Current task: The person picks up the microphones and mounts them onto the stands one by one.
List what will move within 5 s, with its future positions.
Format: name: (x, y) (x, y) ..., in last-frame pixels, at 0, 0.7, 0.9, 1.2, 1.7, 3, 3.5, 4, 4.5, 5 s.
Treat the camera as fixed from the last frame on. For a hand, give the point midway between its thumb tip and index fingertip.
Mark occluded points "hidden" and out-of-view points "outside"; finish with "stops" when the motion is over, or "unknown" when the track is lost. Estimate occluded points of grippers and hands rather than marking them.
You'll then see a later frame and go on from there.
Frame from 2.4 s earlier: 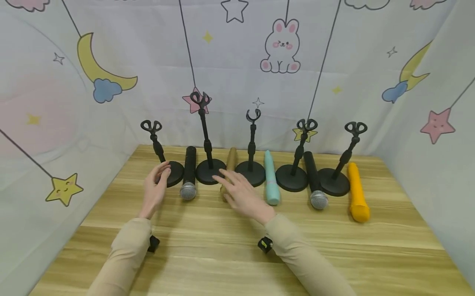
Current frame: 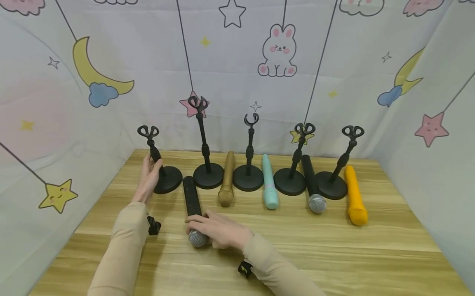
black microphone with silver mesh head: (194, 209) (208, 205) (216, 203) (231, 192) (263, 183) (298, 165) (306, 163) (284, 171) (269, 175) (274, 179)
black desktop microphone stand: (157, 159) (159, 167) (160, 171) (163, 177) (178, 188) (224, 209) (247, 213) (259, 214) (258, 219) (261, 226)
left hand: (154, 154) (152, 158) (155, 161) (160, 165) (178, 178) (223, 204) (248, 207) (256, 191) (256, 191) (263, 196)
right hand: (196, 233) (212, 219) (223, 203) (249, 179) (283, 163) (315, 155) (302, 160) (277, 169) (259, 174) (258, 174)

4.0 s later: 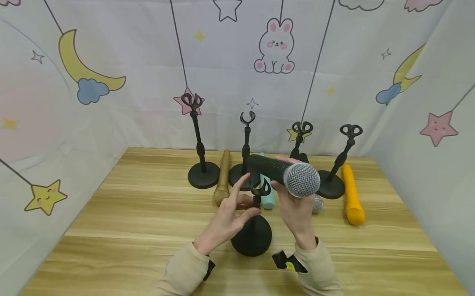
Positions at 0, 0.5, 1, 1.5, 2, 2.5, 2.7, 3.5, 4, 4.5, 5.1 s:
black microphone with silver mesh head: (281, 172) (265, 177) (270, 180) (270, 183) (272, 184) (272, 185) (274, 186) (276, 187) (275, 192) stops
black desktop microphone stand: (255, 216) (254, 221) (257, 228) stops
left hand: (252, 192) (252, 192) (259, 196) (260, 198) (260, 199) (260, 199) (261, 196) (260, 190) (260, 191) (260, 191) (258, 200)
right hand: (273, 169) (255, 175) (254, 175) (255, 176) (255, 177) (255, 177) (258, 177) (258, 175) (255, 179) (253, 180) (250, 187)

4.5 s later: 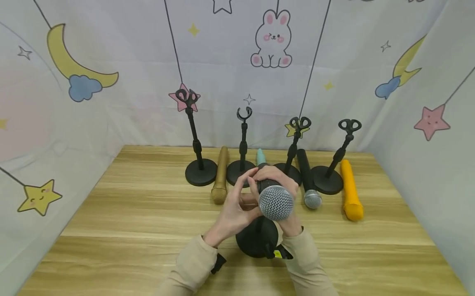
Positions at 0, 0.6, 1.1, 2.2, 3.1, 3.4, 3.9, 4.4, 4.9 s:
black microphone with silver mesh head: (272, 188) (271, 187) (272, 186) (270, 184) (261, 183) (255, 181) stops
black desktop microphone stand: (258, 227) (258, 226) (258, 227) (259, 222) (250, 227) (248, 224) stops
left hand: (258, 189) (256, 197) (261, 211) (257, 204) (252, 200) (248, 198) (246, 198) (247, 195) (247, 194)
right hand: (250, 177) (247, 185) (251, 188) (274, 200) (244, 208) stops

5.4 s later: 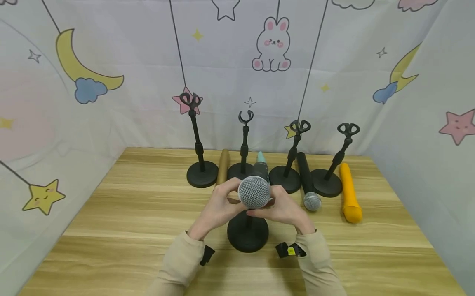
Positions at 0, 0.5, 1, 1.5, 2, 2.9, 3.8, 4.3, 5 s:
black microphone with silver mesh head: (257, 180) (256, 180) (257, 180) (256, 180) (256, 180) (255, 180) (256, 179) (257, 180) (265, 154)
black desktop microphone stand: (249, 222) (250, 227) (250, 225) (250, 228) (250, 228) (249, 227) (249, 228) (250, 214) (250, 207)
left hand: (248, 196) (251, 216) (249, 220) stops
right hand: (245, 205) (242, 203) (244, 203) (242, 204) (245, 207) (244, 205) (245, 206) (250, 199) (247, 175)

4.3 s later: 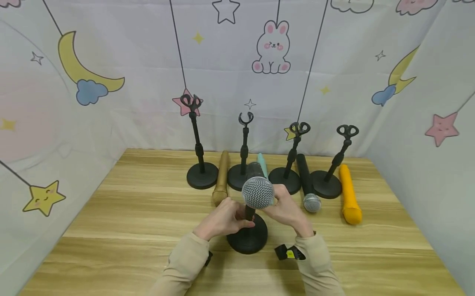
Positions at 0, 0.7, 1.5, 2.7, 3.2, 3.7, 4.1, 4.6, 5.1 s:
black microphone with silver mesh head: (257, 181) (265, 156) (264, 153) (264, 152) (263, 152) (265, 151) (257, 156) (261, 153) (261, 152)
black desktop microphone stand: (250, 215) (250, 208) (251, 205) (251, 206) (250, 205) (250, 206) (250, 210) stops
left hand: (249, 222) (248, 222) (251, 209) (249, 206) (247, 208) (254, 197) (253, 196) (250, 193) (252, 197)
right hand: (250, 200) (247, 176) (247, 174) (246, 173) (247, 172) (246, 172) (244, 173) stops

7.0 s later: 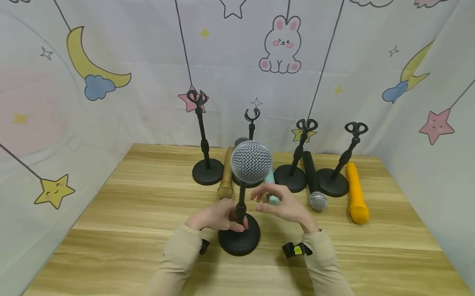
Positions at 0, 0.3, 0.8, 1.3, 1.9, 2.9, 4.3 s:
black microphone with silver mesh head: (249, 157) (214, 160) (182, 152) (155, 135) (148, 112) (143, 92) (144, 93)
black desktop microphone stand: (241, 208) (221, 211) (197, 204) (178, 192) (168, 167) (161, 147) (162, 147)
left hand: (241, 227) (222, 231) (202, 225) (185, 210) (177, 183) (169, 161) (173, 167)
right hand: (249, 201) (251, 201) (253, 203) (253, 205) (252, 206) (251, 206) (236, 188)

